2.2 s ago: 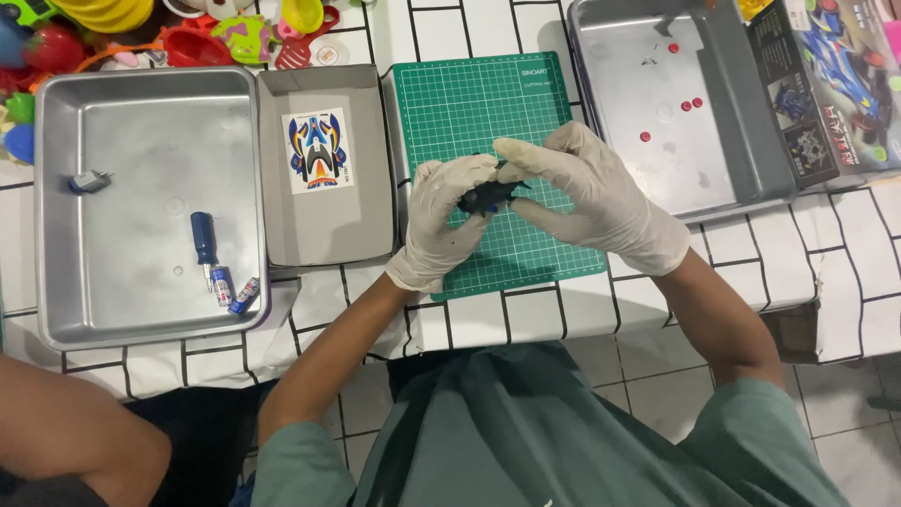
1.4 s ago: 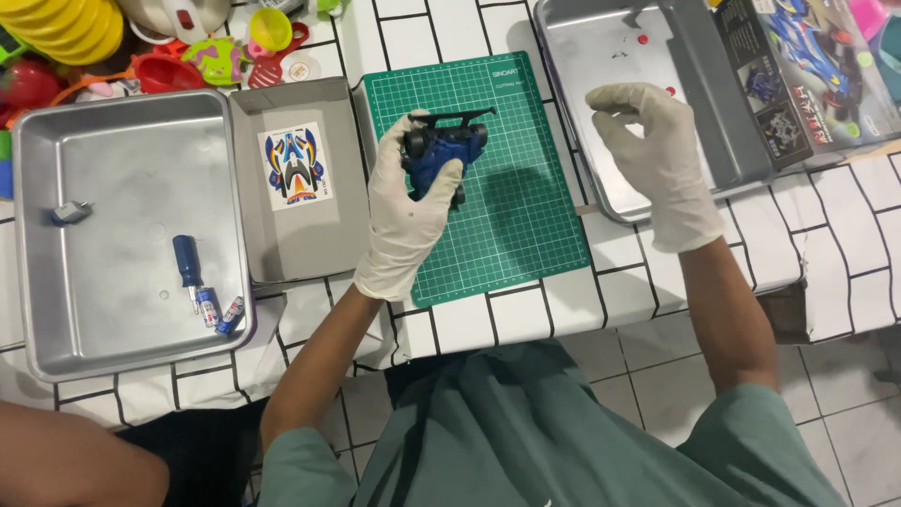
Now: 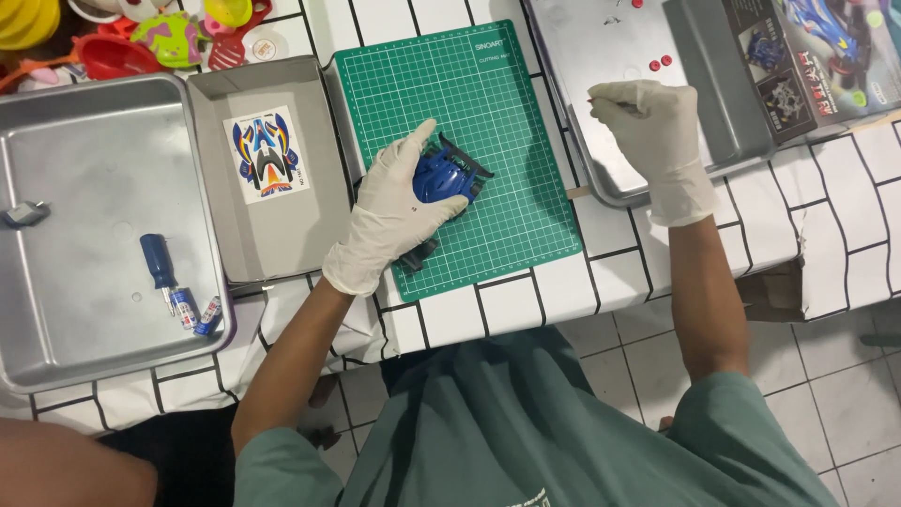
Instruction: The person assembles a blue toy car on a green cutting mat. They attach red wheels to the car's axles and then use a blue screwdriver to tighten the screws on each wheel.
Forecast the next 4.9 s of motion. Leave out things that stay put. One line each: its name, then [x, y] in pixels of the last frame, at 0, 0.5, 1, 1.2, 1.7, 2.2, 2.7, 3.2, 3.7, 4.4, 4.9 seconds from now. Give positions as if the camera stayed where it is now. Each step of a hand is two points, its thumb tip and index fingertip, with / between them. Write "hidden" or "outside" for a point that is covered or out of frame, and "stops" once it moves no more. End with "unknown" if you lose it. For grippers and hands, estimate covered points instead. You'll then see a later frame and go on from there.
small red wheel: [552, 139] [494, 171] stops
left hand: [465, 200]/[430, 121] [464, 203]/[433, 128] [467, 203]/[432, 138] stops
right hand: [595, 103]/[594, 89] [499, 176]/[487, 146] [498, 175]/[489, 158] [497, 176]/[489, 160] [496, 177]/[489, 161] [495, 181]/[492, 168] [501, 170]/[498, 162] [499, 169]/[491, 153] stops

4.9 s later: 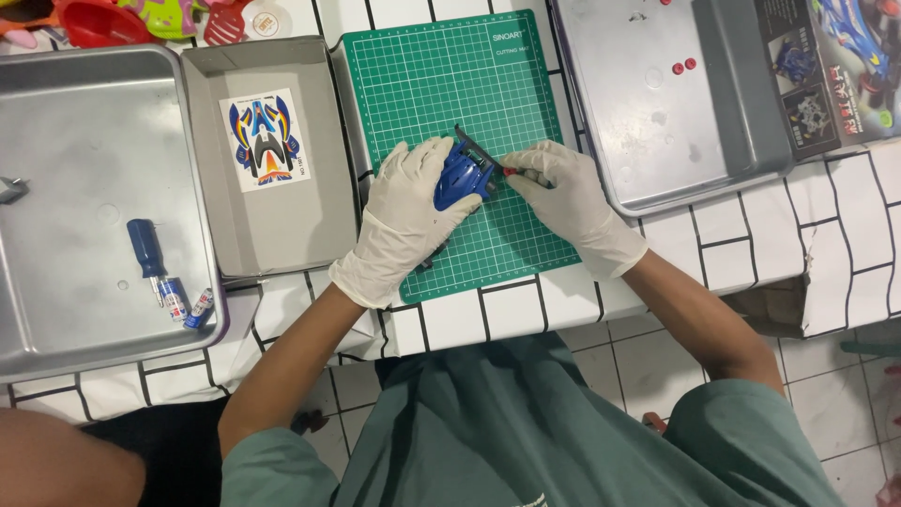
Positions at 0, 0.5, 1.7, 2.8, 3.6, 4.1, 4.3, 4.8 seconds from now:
blue toy car: [459, 183] [458, 184] [458, 184] [459, 183] [465, 202] [459, 210] stops
small red wheel: [508, 172] [509, 171] [513, 166] [511, 169] [520, 231] [515, 245] stops
small red wheel: [677, 68] [677, 68] [677, 68] [677, 68] [630, 95] [600, 113] [542, 159] [514, 178]
left hand: [478, 204]/[450, 139] [478, 202]/[448, 140] [479, 203]/[449, 141] [481, 203]/[447, 137] [469, 241]/[474, 168] [462, 250]/[476, 177] stops
right hand: [513, 177]/[506, 161] [513, 177]/[509, 161] [515, 169]/[510, 151] [509, 187]/[509, 154] [692, 69]/[682, 68] [604, 118]/[595, 105] [548, 167]/[534, 144] [520, 183]/[512, 163]

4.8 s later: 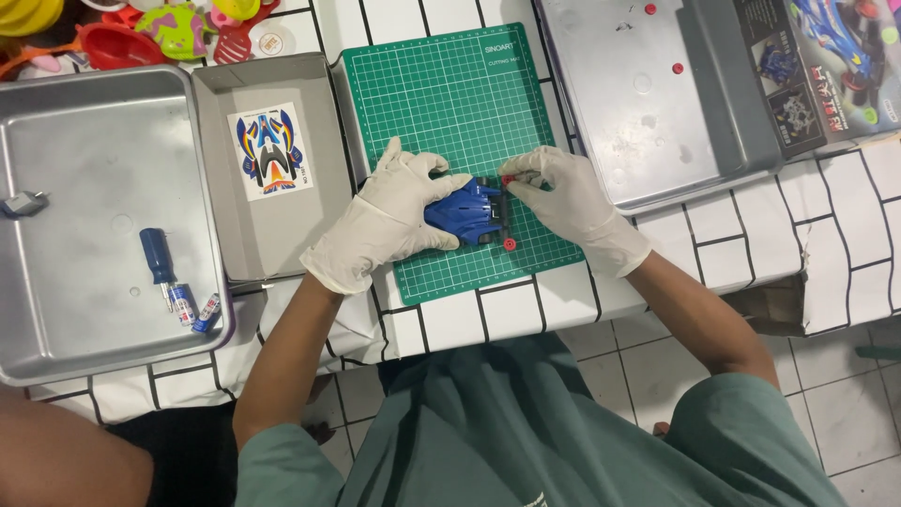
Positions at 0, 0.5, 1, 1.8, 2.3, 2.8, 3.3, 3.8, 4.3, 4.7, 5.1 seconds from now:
blue toy car: [455, 211] [456, 212] [456, 213] [455, 213] [482, 213] [472, 194] [472, 213] [468, 215] [468, 215] [468, 211] [472, 204]
small red wheel: [510, 244] [510, 244] [510, 244] [510, 244] [519, 253] [479, 259] [445, 280] [444, 281] [444, 281] [444, 281] [445, 268]
small red wheel: [507, 180] [505, 179] [506, 178] [506, 178] [532, 187] [530, 219] [512, 270] [509, 269] [509, 269] [509, 269] [514, 258]
small red wheel: [677, 68] [677, 68] [677, 68] [677, 68] [651, 66] [624, 64] [505, 151] [493, 153] [491, 155] [492, 149] [495, 140]
small red wheel: [650, 8] [650, 8] [650, 8] [650, 8] [650, 8] [650, 8] [650, 8] [650, 8] [650, 8] [650, 8] [616, 44]
left hand: [459, 250]/[467, 182] [459, 250]/[468, 181] [460, 250]/[467, 182] [460, 251]/[467, 182] [480, 251]/[491, 178] [508, 216]/[452, 146] [495, 236]/[480, 142] [483, 231]/[452, 144] [484, 231]/[449, 139] [484, 226]/[446, 139] [489, 173]/[437, 169]
right hand: [513, 185]/[505, 166] [513, 183]/[505, 165] [512, 185]/[504, 168] [551, 148]/[568, 166] [692, 74]/[681, 76] [624, 69]/[627, 51] [510, 156]/[502, 133] [500, 157]/[490, 140] [499, 159]/[489, 141] [526, 163]/[510, 161] [682, 21]/[655, 14]

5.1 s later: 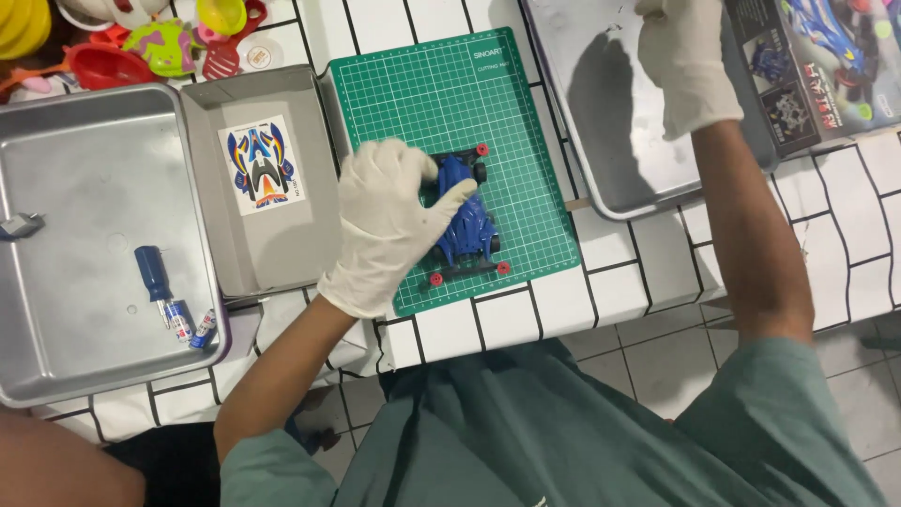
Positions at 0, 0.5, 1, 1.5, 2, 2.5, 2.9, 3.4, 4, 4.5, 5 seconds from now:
blue toy car: [460, 214] [468, 205] [457, 225] [457, 226] [459, 224] [461, 221] [468, 218] [464, 239] stops
small red wheel: [503, 268] [467, 282] [403, 282] [405, 282] [405, 282] [405, 282] hidden hidden hidden hidden hidden
small red wheel: [481, 149] [512, 172] [515, 232] [515, 231] [515, 231] [515, 231] [520, 238] [499, 276] stops
small red wheel: [603, 47] [554, 100] [504, 156] [488, 172] [486, 172] [488, 169] [499, 175] [511, 212] stops
tiny metal screw: hidden hidden hidden hidden hidden hidden hidden [538, 150] [509, 212] stops
left hand: [476, 182]/[424, 180] [488, 226]/[450, 216] [453, 251]/[463, 199] [456, 254]/[460, 206] [457, 252]/[460, 209] [467, 252]/[436, 215] [465, 258]/[433, 216] [443, 259]/[454, 229] [438, 258]/[466, 217] stops
right hand: [669, 20]/[643, 13] [666, 2]/[676, 10] [514, 159]/[498, 143] [498, 174]/[485, 163] [492, 176]/[483, 164] [617, 55]/[606, 57] [637, 36]/[628, 45] [548, 150]/[545, 149] [517, 211]/[517, 205] stops

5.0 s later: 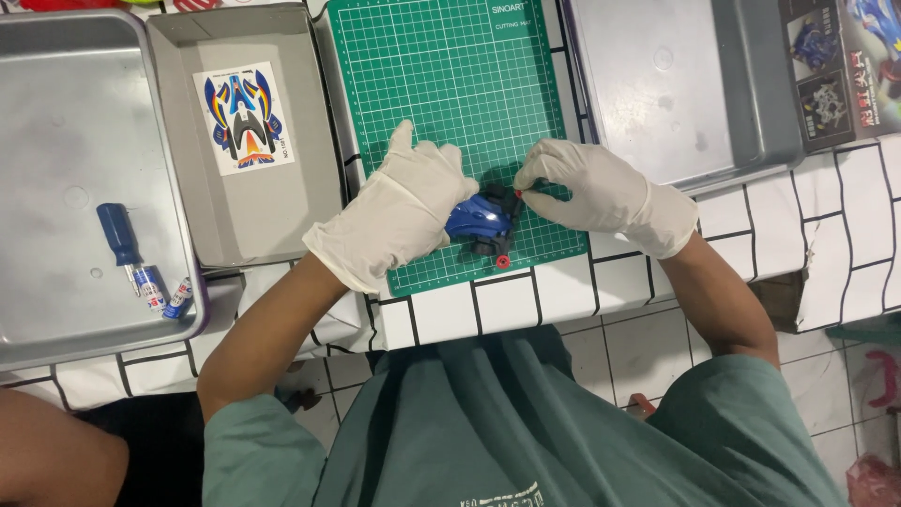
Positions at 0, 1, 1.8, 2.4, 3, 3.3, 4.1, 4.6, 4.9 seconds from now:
blue toy car: [467, 218] [467, 218] [467, 217] [467, 217] [469, 200] [467, 172] [470, 161] stops
small red wheel: [503, 261] [503, 261] [503, 261] [503, 261] [515, 237] [523, 194] [525, 177] stops
small red wheel: [518, 194] hidden hidden hidden [519, 166] [501, 125] [495, 108] stops
tiny metal screw: [517, 192] hidden hidden hidden [520, 163] [501, 122] [495, 105] stops
left hand: [440, 237]/[468, 195] [441, 236]/[469, 193] [442, 234]/[473, 187] [442, 235]/[474, 187] [457, 234]/[453, 190] [470, 212]/[438, 171] [465, 200]/[439, 155] stops
right hand: [526, 194]/[523, 185] [524, 193]/[520, 191] [528, 192]/[523, 194] [529, 193]/[521, 193] [739, 39]/[733, 36] [732, 42]/[718, 35] [537, 180]/[526, 168] [532, 180]/[525, 168] [530, 181]/[524, 172]

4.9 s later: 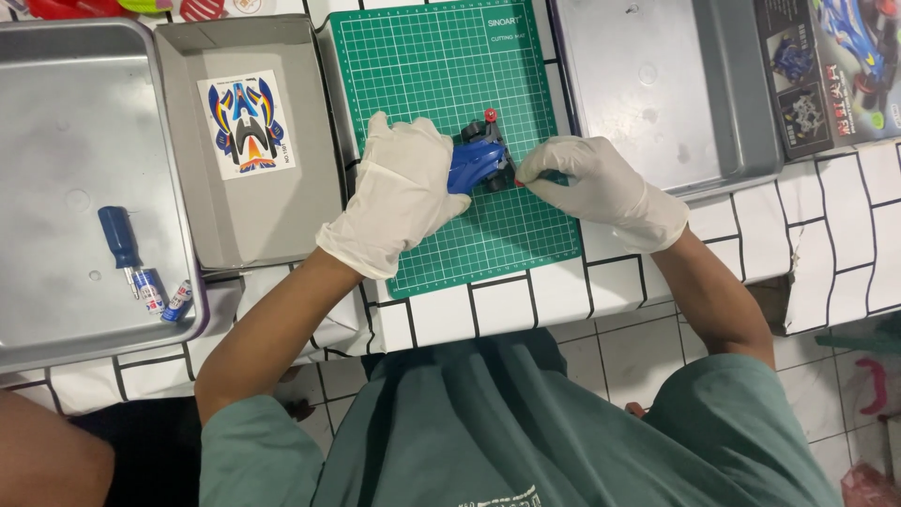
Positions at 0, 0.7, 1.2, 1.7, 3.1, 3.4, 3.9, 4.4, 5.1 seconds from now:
blue toy car: [467, 166] [468, 167] [467, 166] [467, 166] [458, 153] [459, 160] [470, 160] [470, 139] [468, 124]
small red wheel: hidden hidden hidden hidden hidden hidden [440, 227] [450, 211] [456, 195]
small red wheel: hidden hidden hidden hidden [447, 239] [475, 237] [509, 222] [517, 198] [521, 175]
small red wheel: [520, 183] [520, 183] [520, 183] hidden [508, 128] [504, 113] [500, 95] [489, 72] [480, 52]
small red wheel: [490, 115] [490, 115] [490, 115] [490, 115] [446, 90] [434, 92] [429, 94] [421, 82] [414, 68]
tiny metal screw: [490, 113] [490, 113] [490, 113] [490, 113] [447, 87] [434, 90] [429, 92] [421, 79] [414, 65]
tiny metal screw: [518, 179] [517, 180] [516, 180] hidden [510, 125] [505, 112] [500, 94] [488, 71] [480, 49]
left hand: [461, 205]/[437, 160] [457, 203]/[434, 165] [456, 201]/[435, 166] [453, 201]/[435, 166] [487, 168]/[425, 169] [476, 178]/[427, 164] [465, 209]/[479, 136] [471, 180]/[473, 116] [476, 157]/[468, 96]
right hand: [526, 184]/[520, 176] [526, 182]/[521, 182] [524, 185]/[520, 179] [528, 185]/[522, 181] [673, 18]/[668, 10] [654, 20]/[643, 20] [648, 9]/[665, 28] [550, 164]/[535, 139] [529, 168]/[519, 159]

